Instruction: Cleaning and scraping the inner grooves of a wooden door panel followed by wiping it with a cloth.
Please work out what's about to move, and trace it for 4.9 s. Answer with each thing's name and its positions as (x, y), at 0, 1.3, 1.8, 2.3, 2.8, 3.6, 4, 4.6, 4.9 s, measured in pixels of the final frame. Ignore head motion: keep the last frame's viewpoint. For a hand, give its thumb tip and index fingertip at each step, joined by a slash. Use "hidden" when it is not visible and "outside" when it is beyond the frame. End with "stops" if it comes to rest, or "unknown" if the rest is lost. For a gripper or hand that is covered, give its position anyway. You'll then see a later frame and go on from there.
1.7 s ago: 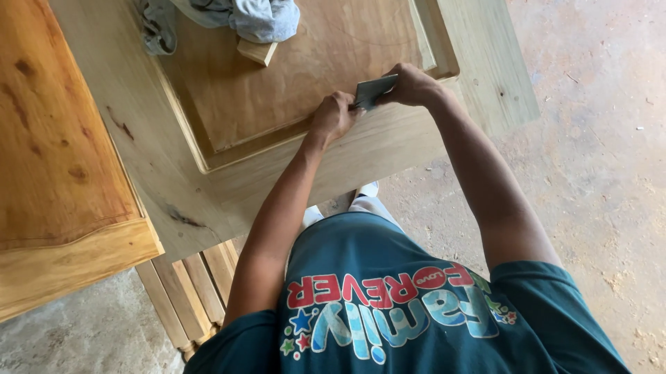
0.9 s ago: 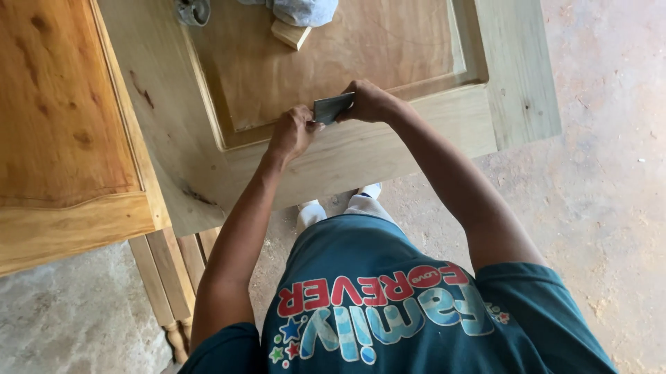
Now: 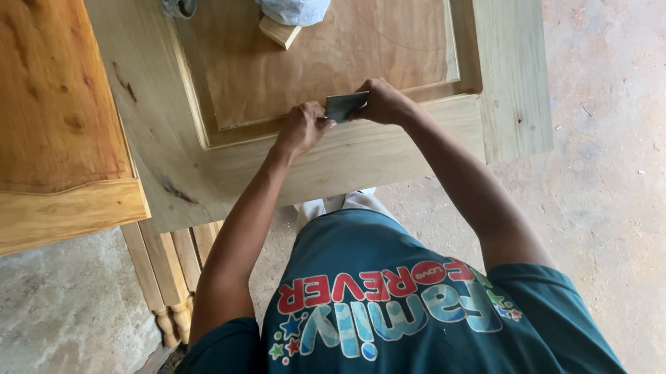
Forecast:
flat metal scraper blade: (344, 106) (345, 105) (349, 100) (347, 101) (344, 97) (355, 97) (357, 101) (343, 108) (366, 106)
left hand: (330, 125)/(326, 124) (331, 127)/(326, 123) (339, 122)/(333, 119) (338, 124)/(333, 126) (335, 119)/(331, 120) (347, 121)/(341, 115) (348, 124)/(339, 115) (331, 127)/(327, 123) (351, 126)/(348, 121)
right hand: (346, 117)/(353, 111) (348, 118)/(355, 111) (353, 118)/(362, 107) (356, 115)/(362, 105) (351, 115)/(361, 101) (360, 114)/(370, 101) (359, 117)/(370, 106) (342, 123)/(351, 114) (369, 120)/(380, 112)

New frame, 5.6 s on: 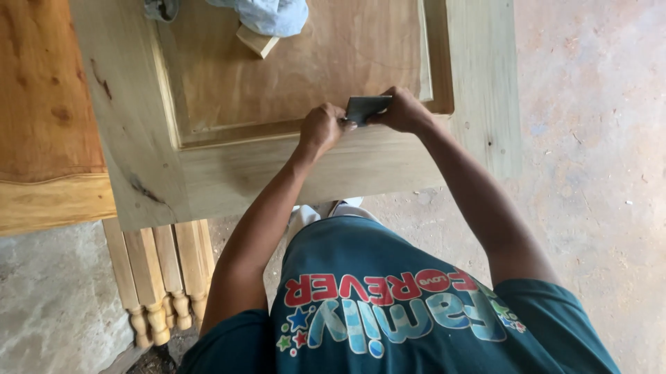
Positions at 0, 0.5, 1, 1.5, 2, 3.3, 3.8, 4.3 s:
flat metal scraper blade: (366, 108) (370, 105) (382, 106) (429, 100) (431, 94) (426, 90) (430, 86) (428, 85)
left hand: (353, 128)/(348, 122) (357, 124)/(354, 121) (367, 125)/(362, 124) (409, 117)/(402, 115) (410, 108)/(404, 105) (401, 104)/(395, 99) (412, 104)/(398, 97) (411, 106)/(399, 97)
right hand: (366, 120)/(375, 115) (369, 118)/(379, 113) (381, 119)/(393, 115) (426, 114)/(440, 112) (424, 106)/(440, 104) (427, 108)/(440, 87) (428, 107)/(442, 85) (426, 106)/(435, 95)

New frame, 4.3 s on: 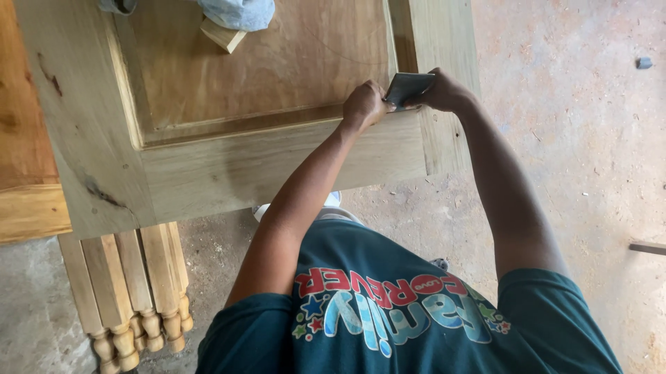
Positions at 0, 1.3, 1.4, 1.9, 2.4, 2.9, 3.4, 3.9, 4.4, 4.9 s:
flat metal scraper blade: (409, 87) (233, 130) (223, 132) (212, 130) (262, 123) (327, 116) (316, 119) (215, 124) (205, 124) (269, 119)
left hand: (394, 109)/(381, 100) (214, 151)/(213, 149) (202, 147)/(204, 147) (198, 150)/(195, 149) (250, 144)/(248, 138) (314, 135)/(311, 131) (296, 136)/(295, 133) (202, 141)/(199, 139) (192, 142)/(189, 138) (259, 138)/(257, 136)
right hand: (409, 108)/(417, 97) (239, 144)/(246, 136) (227, 146)/(236, 137) (222, 145)/(229, 136) (267, 138)/(276, 130) (330, 130)/(340, 121) (318, 132)/(326, 126) (225, 137)/(231, 126) (218, 135)/(222, 127) (277, 131)/(283, 124)

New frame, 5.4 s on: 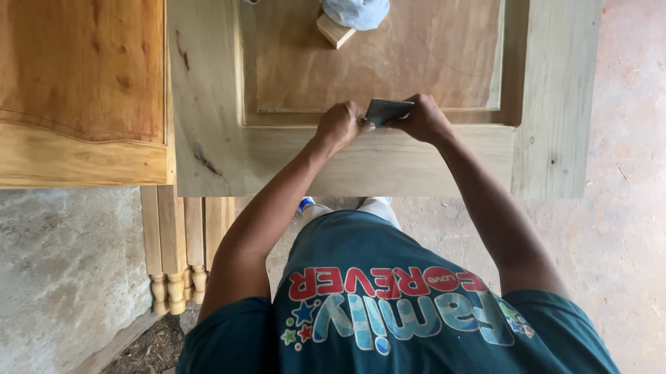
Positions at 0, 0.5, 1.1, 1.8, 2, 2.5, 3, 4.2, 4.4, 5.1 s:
flat metal scraper blade: (387, 111) (327, 112) (275, 118) (355, 117) (392, 113) (460, 113) (381, 114) (348, 112) (388, 113) (509, 105)
left hand: (367, 127)/(367, 126) (309, 126)/(309, 126) (262, 134)/(259, 132) (337, 129)/(340, 129) (373, 129)/(371, 129) (432, 125)/(432, 127) (358, 128)/(358, 130) (332, 124)/(328, 125) (372, 125)/(368, 126) (478, 116)/(472, 118)
right hand: (389, 124)/(396, 119) (331, 125)/(337, 118) (283, 130)/(290, 125) (359, 129)/(366, 125) (392, 126)/(399, 122) (457, 123)/(464, 118) (379, 125)/(386, 119) (352, 124)/(353, 115) (392, 122)/(394, 115) (503, 116)/(508, 109)

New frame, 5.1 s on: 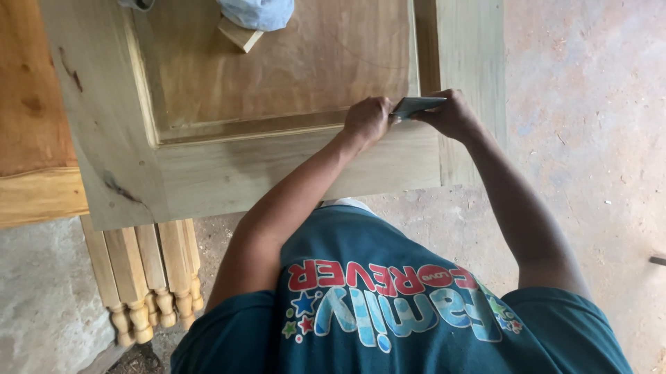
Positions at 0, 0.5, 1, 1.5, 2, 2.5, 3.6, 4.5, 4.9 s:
flat metal scraper blade: (417, 106) (406, 104) (296, 119) (155, 123) (163, 124) (201, 141) (239, 165) (361, 152) (394, 108)
left hand: (391, 119)/(387, 120) (381, 114)/(378, 117) (277, 121)/(277, 135) (165, 130)/(162, 141) (171, 130)/(168, 149) (198, 140)/(195, 137) (220, 161)/(237, 143) (347, 139)/(366, 131) (379, 117)/(396, 97)
right hand: (414, 117)/(418, 109) (403, 114)/(410, 108) (298, 128)/(297, 116) (292, 144)/(287, 117) (341, 127)/(345, 104) (297, 148)/(293, 124) (418, 122)/(429, 107) (425, 128)/(440, 111) (422, 128)/(438, 111)

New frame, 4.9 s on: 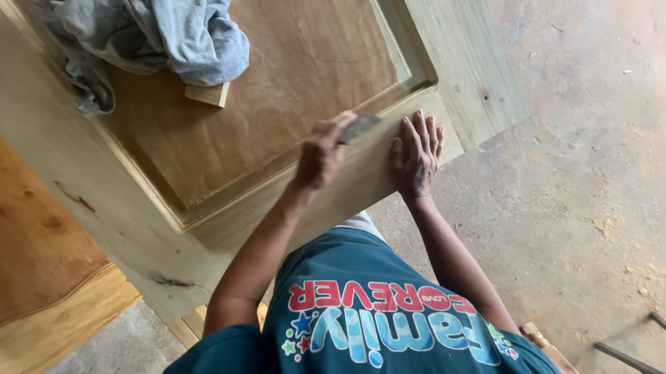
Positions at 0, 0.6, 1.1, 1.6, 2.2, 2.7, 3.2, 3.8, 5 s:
flat metal scraper blade: (357, 128) (304, 113) (329, 73) (338, 73) (328, 81) (354, 70) (364, 60) (380, 56) (389, 42)
left hand: (346, 140)/(355, 118) (306, 120)/(307, 106) (330, 80)/(324, 80) (336, 80)/(333, 76) (330, 87)/(325, 77) (352, 75)/(349, 72) (359, 68)/(357, 55) (371, 60)/(369, 63) (386, 50)/(388, 35)
right hand: (393, 139)/(404, 118) (389, 125)/(410, 100) (411, 84)/(425, 69) (406, 82)/(421, 68) (408, 84)/(421, 71) stops

